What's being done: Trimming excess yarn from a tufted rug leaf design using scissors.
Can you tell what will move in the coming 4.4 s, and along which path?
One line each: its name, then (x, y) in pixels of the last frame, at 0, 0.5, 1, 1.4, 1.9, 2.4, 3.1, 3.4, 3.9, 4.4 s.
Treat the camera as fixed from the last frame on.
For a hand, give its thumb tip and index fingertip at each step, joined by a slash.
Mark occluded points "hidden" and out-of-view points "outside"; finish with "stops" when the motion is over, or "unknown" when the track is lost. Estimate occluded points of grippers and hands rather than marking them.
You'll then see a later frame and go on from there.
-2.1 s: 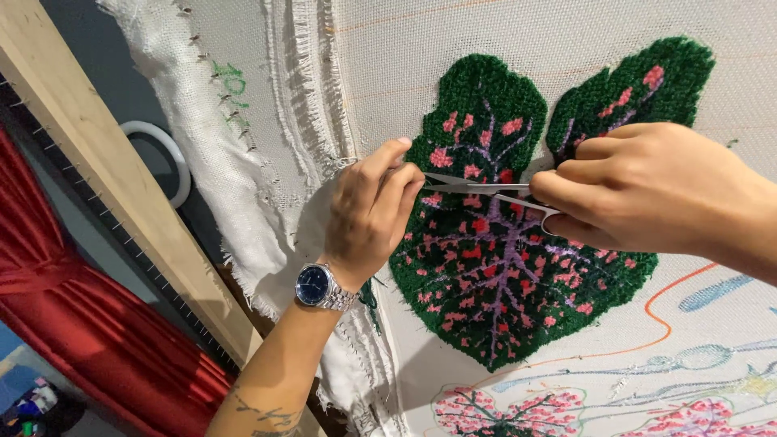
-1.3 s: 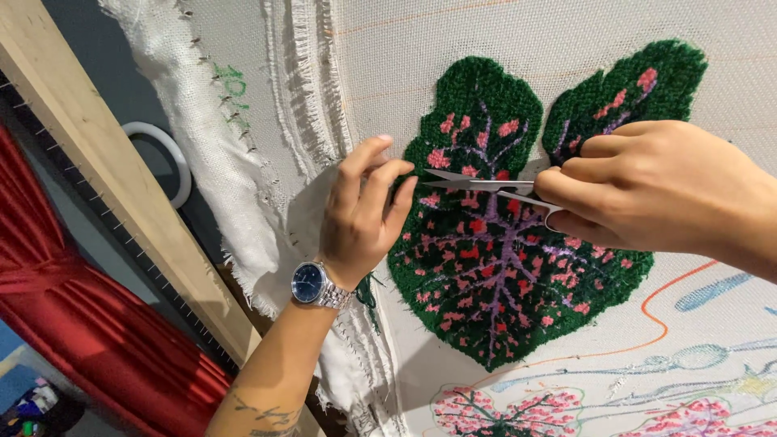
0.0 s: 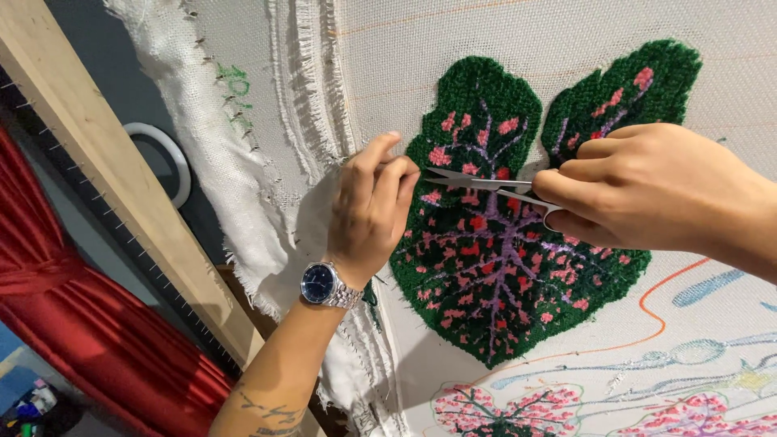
small silver scissors: (488, 185) (485, 185) (481, 182) (486, 178) (479, 176) (490, 200) (476, 211) (508, 205) (491, 222) (467, 218)
left hand: (414, 174)/(410, 164) (410, 177)/(405, 166) (411, 180)/(406, 165) (416, 175)/(413, 164) (411, 173)/(406, 165) (419, 203)/(412, 186) (406, 201)/(403, 192) (404, 205)/(395, 185) (403, 199)/(397, 195) (413, 188)/(409, 171)
right hand: (559, 217)/(561, 191) (550, 216)/(546, 186) (550, 215)/(544, 183) (557, 211)/(549, 184) (563, 203)/(535, 173) (559, 230)/(564, 205) (564, 230)/(526, 206) (558, 257)/(581, 217) (526, 273)/(531, 237) (499, 259)/(494, 229)

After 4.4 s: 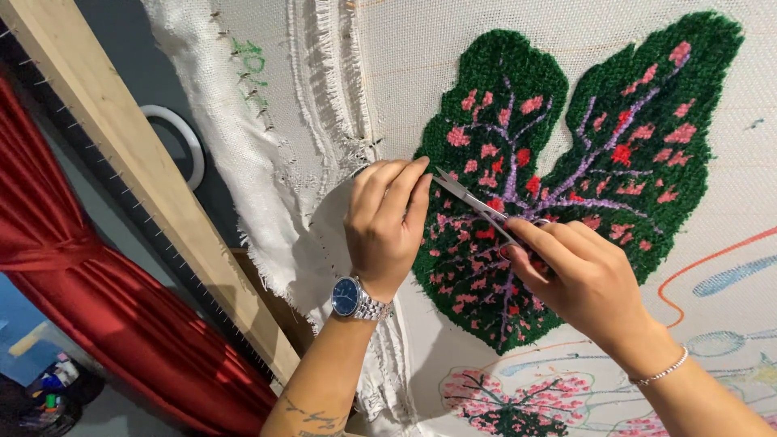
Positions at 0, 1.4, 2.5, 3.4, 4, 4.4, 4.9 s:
small silver scissors: (481, 208) (478, 219) (462, 214) (465, 219) (478, 231) (489, 228) (495, 228)
left hand: (425, 175)/(422, 158) (428, 185)/(415, 162) (420, 186)/(415, 162) (420, 176)/(414, 169) (432, 181)/(420, 161) (401, 182)/(399, 182) (425, 190)/(412, 196)
right hand: (514, 250)/(511, 219) (489, 262)/(505, 236) (482, 257)/(476, 231) (484, 257)/(481, 228) (486, 276)/(511, 233) (503, 274)/(510, 242) (511, 277)/(516, 243)

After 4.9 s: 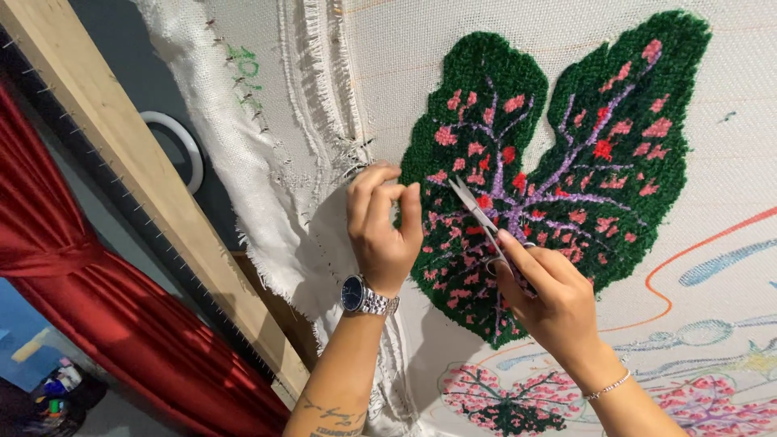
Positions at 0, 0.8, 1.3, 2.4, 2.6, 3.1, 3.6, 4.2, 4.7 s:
small silver scissors: (483, 220) (501, 219) (495, 222) (498, 216) (497, 217) (502, 217) (503, 217) (508, 233) (500, 228)
left hand: (415, 184)/(403, 190) (460, 182)/(453, 174) (461, 180)/(455, 174) (464, 176)/(461, 170) (459, 180)/(454, 172) (470, 179)/(465, 170) (456, 183)/(451, 178) (468, 202)/(456, 184) (463, 193)/(458, 186)
right hand: (500, 266)/(503, 232) (523, 264)/(520, 236) (513, 264)/(505, 233) (513, 259)/(508, 223) (515, 263)/(510, 228) (514, 267)/(521, 232) (514, 259)/(518, 224) (518, 279)/(536, 244) (516, 269)/(523, 243)

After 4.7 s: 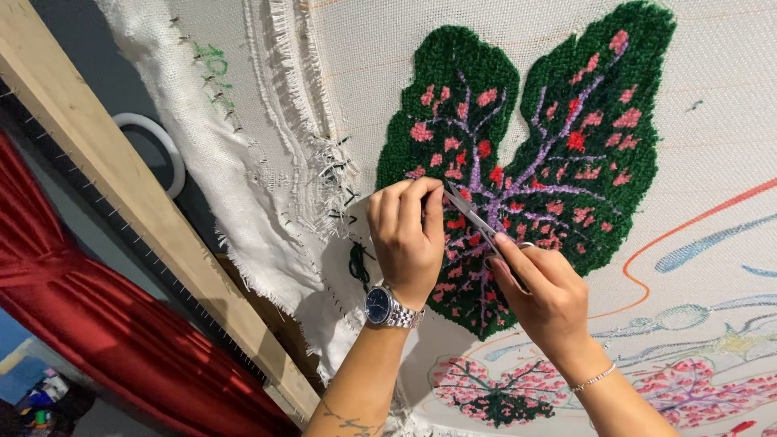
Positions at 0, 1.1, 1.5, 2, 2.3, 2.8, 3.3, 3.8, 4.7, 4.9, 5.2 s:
left hand: (439, 189)/(433, 182) (431, 186)/(427, 177) (420, 193)/(415, 180) (432, 198)/(430, 181) (432, 192)/(428, 181) (425, 191)/(422, 181) (427, 207)/(433, 181) (434, 199)/(432, 187) (423, 199)/(420, 188) (416, 204)/(412, 190) (425, 202)/(419, 190)
right hand: (496, 262)/(500, 236) (500, 261)/(501, 231) (503, 256)/(494, 226) (499, 268)/(499, 234) (496, 261)/(493, 231) (494, 257)/(487, 225) (502, 268)/(501, 236) (502, 262)/(492, 231) (511, 268)/(505, 239) (508, 261)/(500, 232) (506, 253)/(491, 222)

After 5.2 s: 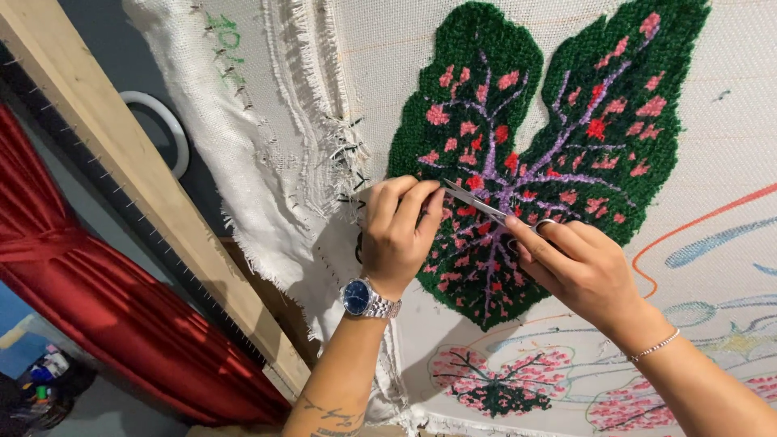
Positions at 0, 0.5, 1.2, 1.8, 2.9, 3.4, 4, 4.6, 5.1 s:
small silver scissors: (488, 210) (482, 204) (491, 206) (485, 195) (488, 198) (483, 199) (477, 193) stops
left hand: (440, 193)/(434, 181) (430, 193)/(424, 184) (420, 195)/(409, 185) (432, 182)/(428, 171) (424, 185)/(423, 169) (423, 180)/(422, 169) (425, 179)/(423, 168) (424, 187)/(416, 173) (419, 184)/(415, 174)
right hand: (521, 249)/(508, 217) (525, 246)/(498, 211) (528, 242)/(512, 209) (531, 244)/(510, 201) (534, 237)/(514, 203) (537, 237)/(509, 204) (529, 238)/(495, 199) (523, 240)/(506, 205) (531, 240)/(498, 204)

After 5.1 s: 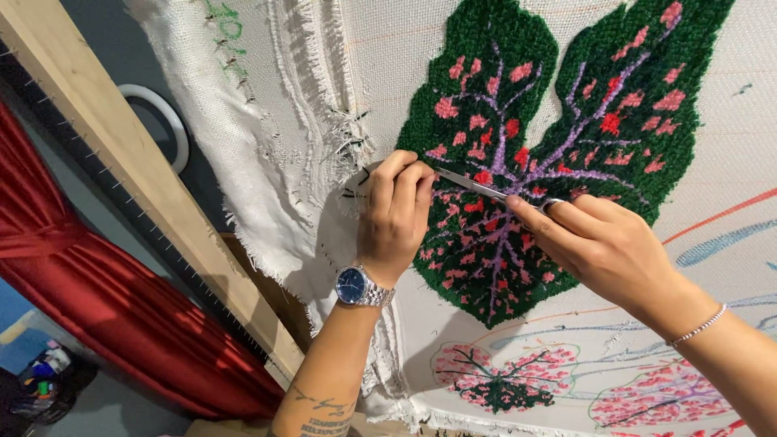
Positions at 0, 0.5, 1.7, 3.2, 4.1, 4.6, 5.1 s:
small silver scissors: (486, 192) (490, 189) (476, 181) (474, 182) (471, 177) (466, 174) (475, 176)
left hand: (429, 176)/(425, 167) (428, 176)/(420, 154) (421, 172)/(412, 147) (406, 174)/(396, 144) (405, 158)/(398, 143) (403, 159)/(401, 149) (409, 175)/(399, 154)
right hand: (542, 236)/(510, 198) (535, 226)/(516, 192) (527, 231)/(495, 185) (514, 222)/(494, 184) (514, 221)/(497, 179) (516, 220)/(483, 174) (518, 222)/(502, 180)

